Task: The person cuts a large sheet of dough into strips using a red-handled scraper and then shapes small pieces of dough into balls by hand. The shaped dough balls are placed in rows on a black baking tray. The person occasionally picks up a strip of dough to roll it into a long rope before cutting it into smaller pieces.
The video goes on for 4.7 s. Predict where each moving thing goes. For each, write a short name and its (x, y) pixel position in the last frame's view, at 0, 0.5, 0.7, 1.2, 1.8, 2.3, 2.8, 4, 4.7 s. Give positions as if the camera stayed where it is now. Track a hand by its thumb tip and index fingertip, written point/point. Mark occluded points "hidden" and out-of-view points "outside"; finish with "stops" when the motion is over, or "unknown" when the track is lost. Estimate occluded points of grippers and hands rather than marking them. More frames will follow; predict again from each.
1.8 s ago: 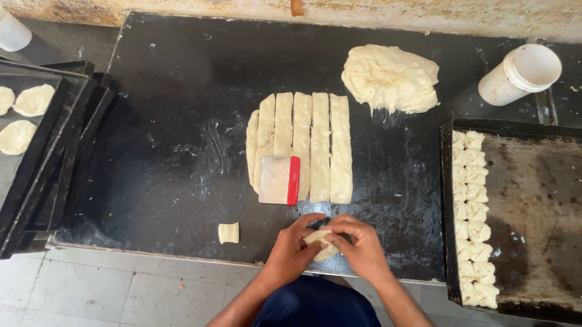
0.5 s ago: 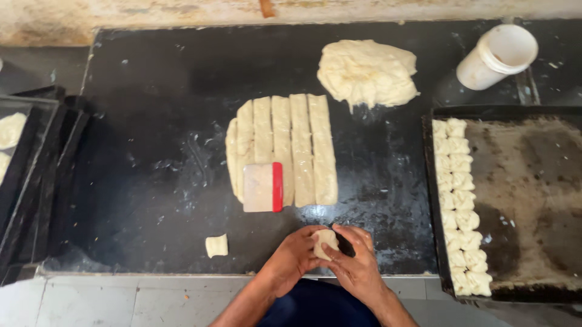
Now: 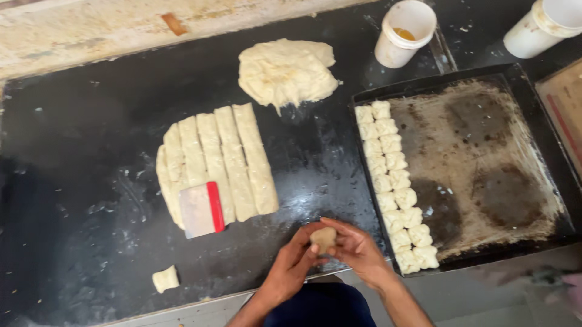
small dough piece: (323, 240) (429, 239) (433, 242) hidden hidden hidden hidden (424, 252) (424, 252)
small dough piece: (166, 279) (166, 279) (166, 279) (166, 279) (198, 296) (221, 282) (224, 259) (244, 271) (250, 274)
left hand: (313, 245)/(320, 227) (320, 237)/(325, 227) (316, 243)/(322, 232) (130, 319)/(133, 304) (198, 293)/(203, 282) (222, 285)/(222, 273) (226, 258)/(225, 250) (244, 267)/(256, 254) (257, 275)/(262, 256)
right hand: (331, 251)/(321, 224) (425, 244)/(422, 232) (433, 247)/(432, 228) (192, 268)/(186, 252) (244, 229)/(238, 222) (285, 100)/(283, 94) (296, 146)/(291, 148) (258, 283)/(248, 276) (264, 278)/(257, 269)

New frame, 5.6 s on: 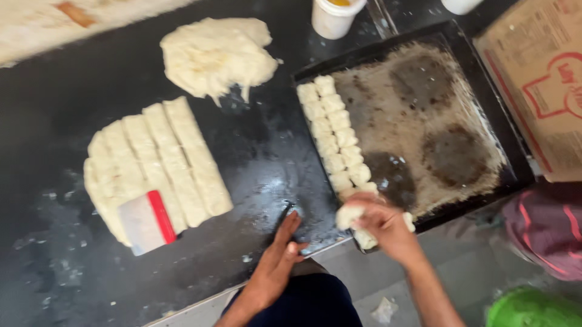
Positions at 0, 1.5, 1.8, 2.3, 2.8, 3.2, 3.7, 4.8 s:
small dough piece: (349, 216) hidden (397, 205) (397, 205) (397, 205) (397, 205) (397, 205) hidden
long dough strip: (199, 156) (200, 208) (209, 279) (183, 317) (227, 254) (223, 255) (207, 264) (205, 278)
left hand: (293, 244)/(291, 215) (159, 254)/(191, 225) (143, 306)/(186, 269) outside/(154, 320) (136, 260)/(189, 266) (137, 252)/(191, 261) (114, 269)/(163, 277) (99, 326)/(96, 309)
right hand: (356, 222)/(351, 206) (188, 262)/(169, 237) (223, 245)/(227, 221) (217, 254)/(226, 243) (312, 215)/(308, 207) (307, 231)/(312, 205) (227, 306)/(240, 244) outside/(139, 306)

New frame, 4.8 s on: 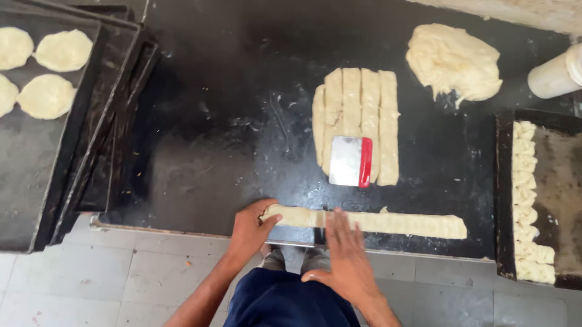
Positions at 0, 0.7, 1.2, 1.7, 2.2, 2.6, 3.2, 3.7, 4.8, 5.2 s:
red-handled dough scraper: (351, 162) (351, 162) (354, 164) (449, 220) (423, 213) (398, 214) (351, 219) (306, 211) (349, 164) (357, 153)
long dough strip: (364, 222) (355, 218) (361, 223) (342, 224) (327, 223) (319, 221) (303, 218) hidden hidden hidden
small dough piece: hidden hidden hidden hidden hidden hidden hidden (280, 218) (264, 241) (300, 233)
left hand: (279, 217)/(274, 203) (262, 217)/(261, 202) (270, 215)/(265, 205) (267, 210)/(259, 203) (268, 214)/(261, 204) (271, 218)/(266, 204) (270, 222)/(269, 204) (270, 221)/(269, 205) (266, 238)/(270, 225) (299, 234)/(300, 224)
right hand: (301, 279)/(326, 216) (296, 229)/(314, 190) (355, 166)/(360, 164) (453, 222)/(470, 217) (423, 213)/(437, 206) (398, 214)/(413, 205) (350, 223)/(366, 208) (309, 212)/(328, 199) (369, 164)/(383, 155) (445, 109)/(449, 101)

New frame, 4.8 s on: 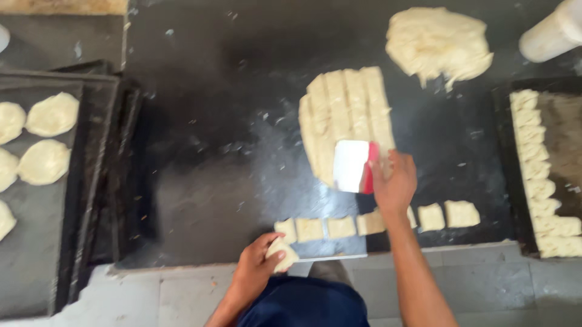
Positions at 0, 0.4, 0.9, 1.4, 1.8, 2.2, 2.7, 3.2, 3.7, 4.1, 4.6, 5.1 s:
red-handled dough scraper: (356, 166) (362, 156) stops
small dough piece: (281, 254) (327, 235) (351, 225) (389, 189) (396, 213) (376, 220) (397, 231) (447, 215) (478, 189) (467, 177) (511, 190) (541, 193)
left hand: (283, 252)/(285, 238) (318, 241)/(318, 229) (343, 231)/(339, 219) (381, 195)/(378, 182) (384, 220)/(383, 195) (361, 221)/(370, 208) (389, 238)/(397, 224) (418, 217)/(421, 203) (458, 196)/(448, 179) (450, 183)/(440, 168) (467, 198)/(476, 187) (521, 190)/(499, 171)
right hand: (376, 163)/(389, 153) (452, 92)/(455, 83) (422, 85)/(422, 84) (403, 194)/(403, 174) (412, 222)/(403, 201) (376, 236)/(375, 223) (397, 232)/(383, 214) (423, 237)/(433, 213) (462, 217)/(466, 210) (491, 186)/(490, 166) (478, 197)/(489, 170) (524, 205)/(522, 189)

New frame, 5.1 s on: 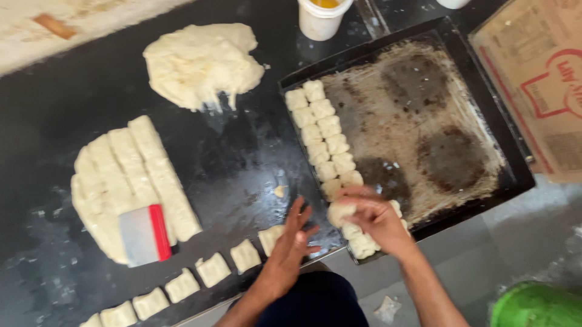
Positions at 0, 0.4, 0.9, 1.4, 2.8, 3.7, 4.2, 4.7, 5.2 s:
small dough piece: (341, 213) (376, 190) (387, 198) stops
small dough piece: hidden hidden (296, 250) (274, 266) (229, 261) (257, 248) (314, 228) (381, 177) (358, 168)
small dough piece: (256, 253) (256, 253) (256, 253) (256, 253) (256, 253) (256, 253) (256, 253) (256, 253) (256, 267)
left hand: (299, 231)/(297, 202) (274, 233)/(273, 213) (259, 258)/(261, 243) (272, 267)/(278, 259) (222, 265)/(231, 246) (251, 247)/(263, 234) (306, 230)/(306, 204) (298, 235)/(294, 217) (208, 269)/(210, 255)
right hand: (350, 218)/(342, 202) (374, 198)/(374, 179) (297, 257)/(298, 244) (276, 258)/(268, 250) (230, 286)/(232, 269) (254, 282)/(248, 271) (321, 236)/(311, 215) (381, 181)/(375, 166) (264, 268)/(260, 253)

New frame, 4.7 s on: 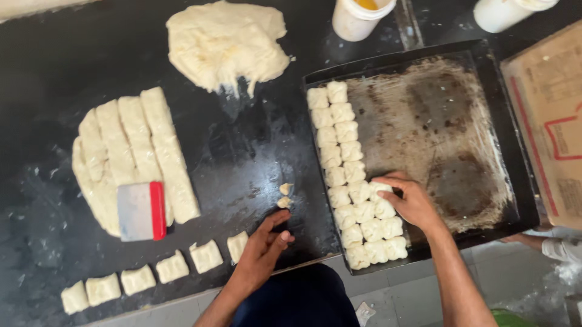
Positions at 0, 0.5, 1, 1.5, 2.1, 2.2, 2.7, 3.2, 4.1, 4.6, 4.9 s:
black baking tray with dough balls: (418, 154) (418, 154) (418, 154) (418, 154) (369, 142) (372, 141) (376, 155) (386, 152) (397, 156) stops
small dough piece: (380, 189) (355, 179) stops
small dough piece: (238, 246) (228, 260) (236, 263) (256, 263) (191, 260) (184, 269) (262, 174) (291, 165) (190, 249) (173, 250) (159, 240)
tiny dough scrap: (286, 189) (286, 189) (286, 189) (286, 189) (286, 189) (286, 189) hidden hidden (273, 193) (248, 74) hidden
left hand: (286, 234)/(285, 213) (188, 251)/(193, 237) (246, 267)/(248, 252) (268, 261)/(272, 240) (210, 255)/(217, 245) (202, 263)/(209, 251) (280, 179)/(276, 171) (305, 171)/(301, 165) (201, 244)/(205, 230) (181, 251)/(189, 239) (176, 241)/(181, 225)
right hand: (380, 193)/(377, 177) (245, 259)/(244, 243) (262, 269)/(258, 252) (280, 253)/(269, 228) (294, 207)/(286, 181) (297, 208)/(292, 181) (302, 211)/(311, 180) (318, 212)/(315, 195) (283, 193)/(272, 182) (251, 84)/(245, 71) (244, 114)/(238, 106)

